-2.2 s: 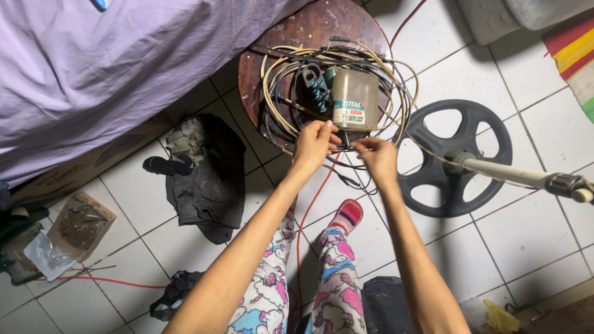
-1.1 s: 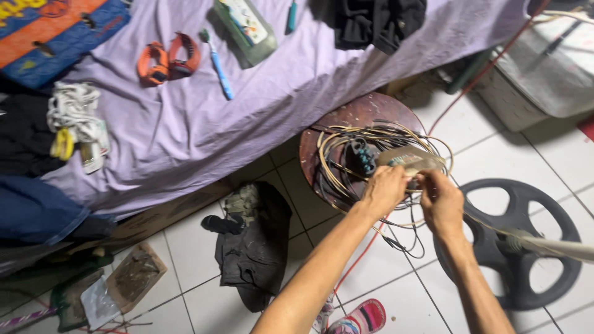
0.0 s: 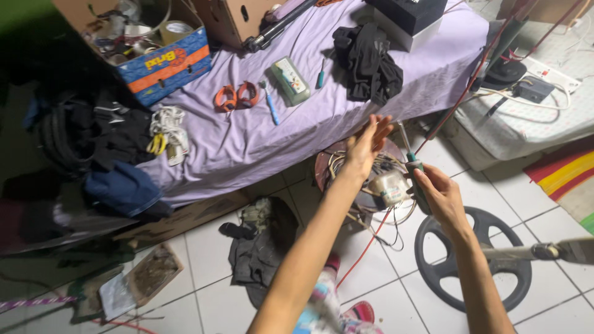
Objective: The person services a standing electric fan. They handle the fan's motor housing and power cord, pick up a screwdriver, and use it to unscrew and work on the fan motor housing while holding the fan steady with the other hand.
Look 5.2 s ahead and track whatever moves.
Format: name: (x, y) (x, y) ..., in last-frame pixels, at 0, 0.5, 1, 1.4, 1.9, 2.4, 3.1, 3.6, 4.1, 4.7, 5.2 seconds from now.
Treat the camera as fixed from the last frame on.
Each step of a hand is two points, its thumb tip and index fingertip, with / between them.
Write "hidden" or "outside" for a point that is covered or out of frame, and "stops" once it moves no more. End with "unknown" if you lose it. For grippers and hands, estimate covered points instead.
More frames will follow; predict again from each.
green-handled screwdriver: (415, 176) (450, 174) (465, 175) (492, 180) outside outside (586, 266) outside (588, 259) (580, 261) (585, 263)
standing electric fan: (538, 251) (538, 251) (538, 251) (538, 251) (538, 251) (538, 251) (538, 251) outside outside outside outside
left hand: (376, 118)/(383, 118) (425, 111)/(431, 113) (440, 116)/(446, 117) (473, 113)/(478, 119) outside outside outside outside outside outside outside
right hand: (418, 175)/(412, 169) (451, 182)/(451, 170) (464, 185)/(464, 172) (489, 188)/(491, 176) (587, 245)/outside outside outside outside outside/(591, 259) outside/(593, 259) outside/(576, 259)

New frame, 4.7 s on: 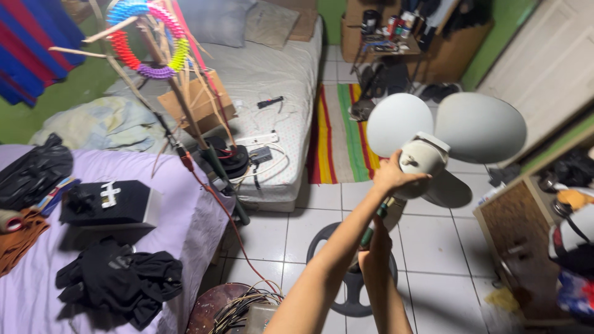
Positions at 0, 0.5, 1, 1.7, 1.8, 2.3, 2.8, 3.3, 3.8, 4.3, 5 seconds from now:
green-handled screwdriver: (373, 225) (375, 226) (372, 232) (373, 229) (373, 228) (371, 221) (370, 216) (370, 217) (369, 214) (366, 210) (365, 208)
left hand: (437, 176)/(400, 140) (392, 156)/(387, 158) (397, 198)/(400, 206) (394, 197)/(402, 202) (394, 196)/(402, 202) (394, 191)/(403, 196) (393, 188)/(402, 191) (397, 188)/(405, 195) (398, 185)/(399, 192) (402, 182)/(404, 191) (405, 183)/(405, 190)
right hand: (381, 218)/(374, 215) (374, 218)/(371, 224) (384, 220)/(377, 221) (383, 211)/(376, 212) (384, 211)/(379, 211) (387, 208)/(379, 205) (375, 203)/(379, 201) (377, 205)/(380, 204) (383, 201)/(381, 201) (377, 198)/(382, 197) (381, 196)/(378, 193)

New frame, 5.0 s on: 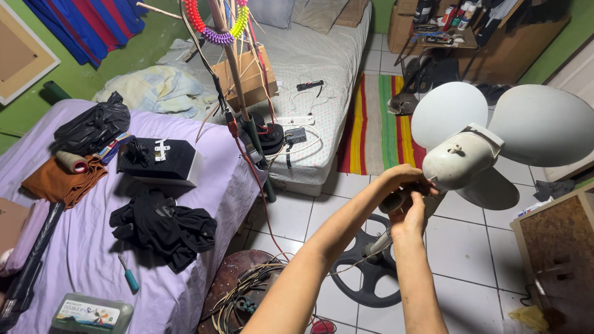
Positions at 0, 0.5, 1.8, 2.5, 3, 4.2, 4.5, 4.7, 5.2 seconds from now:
green-handled screwdriver: (395, 200) (400, 202) (394, 197) (398, 198) (410, 202) (398, 194) (400, 205) (396, 199) (395, 187)
left hand: (442, 179)/(441, 187) (437, 180)/(437, 187) (442, 178)/(440, 188) (438, 180)/(422, 184) (444, 181)/(430, 186) (440, 179)/(433, 189) (441, 181)/(426, 184) (435, 171)/(433, 185) (425, 193)/(402, 205)
right hand: (413, 190)/(411, 187) (413, 187)/(412, 187) (414, 185)/(412, 181) (419, 180)/(411, 177) (423, 182)/(418, 181) (421, 180)/(408, 179) (413, 177)/(410, 177) (412, 177)/(406, 175) (416, 183)/(406, 182)

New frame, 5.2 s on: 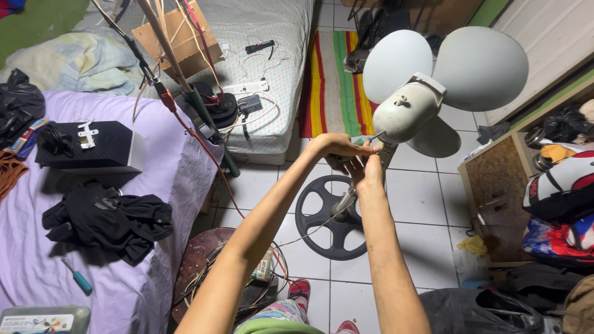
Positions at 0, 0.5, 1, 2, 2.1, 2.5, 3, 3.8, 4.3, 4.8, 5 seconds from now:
green-handled screwdriver: (353, 147) (354, 140) (335, 141) (331, 143) (331, 141) (335, 145) (337, 146) (332, 140) (336, 143) stops
standing electric fan: (407, 110) (407, 110) (391, 109) (393, 107) (393, 108) (392, 108) stops
left hand: (379, 149)/(360, 164) (366, 145)/(349, 155) (343, 146)/(327, 148) (343, 148)/(330, 144) (346, 141)/(334, 149) (345, 156)/(333, 143) (355, 155)/(337, 153) (342, 157)/(330, 142) (350, 150)/(331, 150) (351, 153)/(335, 150) (354, 154)/(337, 152)
right hand: (372, 141)/(363, 141) (445, 98)/(447, 94) (382, 120)/(421, 72) (375, 124)/(412, 73) (376, 124)/(411, 72) (379, 124)/(413, 72) (376, 125)/(411, 72) (374, 124)/(410, 72) (374, 126)/(410, 74) stops

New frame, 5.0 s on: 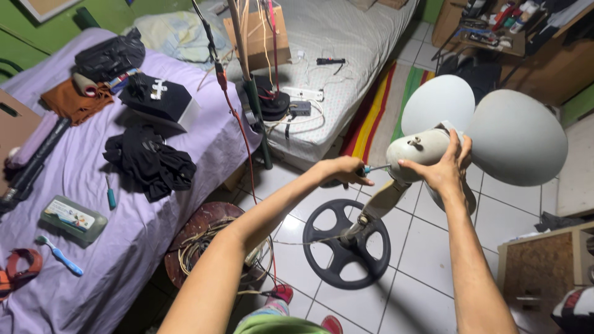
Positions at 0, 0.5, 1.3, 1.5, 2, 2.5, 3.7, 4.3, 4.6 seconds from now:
left hand: (374, 185)/(360, 179) (360, 180)/(357, 172) (368, 175)/(358, 175) (370, 183)/(363, 176) (360, 181)/(358, 172) (368, 175)/(348, 174) (361, 183)/(360, 177) (370, 191)/(354, 182) (372, 176)/(353, 176)

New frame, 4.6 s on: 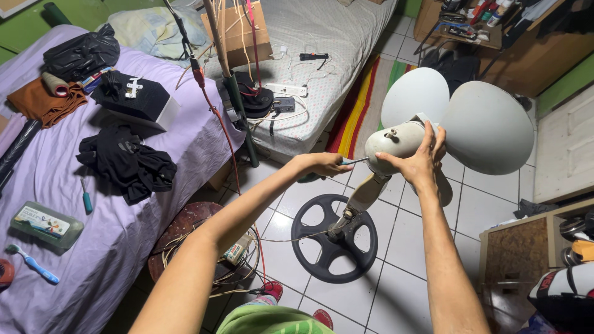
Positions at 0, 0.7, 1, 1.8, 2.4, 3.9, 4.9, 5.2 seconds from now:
green-handled screwdriver: (337, 163) (335, 171) (341, 162) (342, 193) (345, 203) (351, 211) (365, 210) (366, 209)
standing electric fan: (397, 147) (403, 148) (404, 147) (418, 158) (421, 166) (424, 172) stops
left hand: (355, 171)/(338, 170) (352, 175)/(340, 173) (352, 168)/(343, 163) (368, 185)/(358, 171) (447, 148)/(434, 108) (440, 152)/(470, 142) (459, 138)/(438, 141) (456, 138)/(431, 137)
right hand: (378, 159)/(429, 120) (384, 160)/(435, 122) (385, 160)/(437, 121) (344, 201)/(341, 196) (352, 195)/(348, 197) (346, 203)/(355, 212) (364, 206)/(353, 219) (375, 205)/(365, 198)

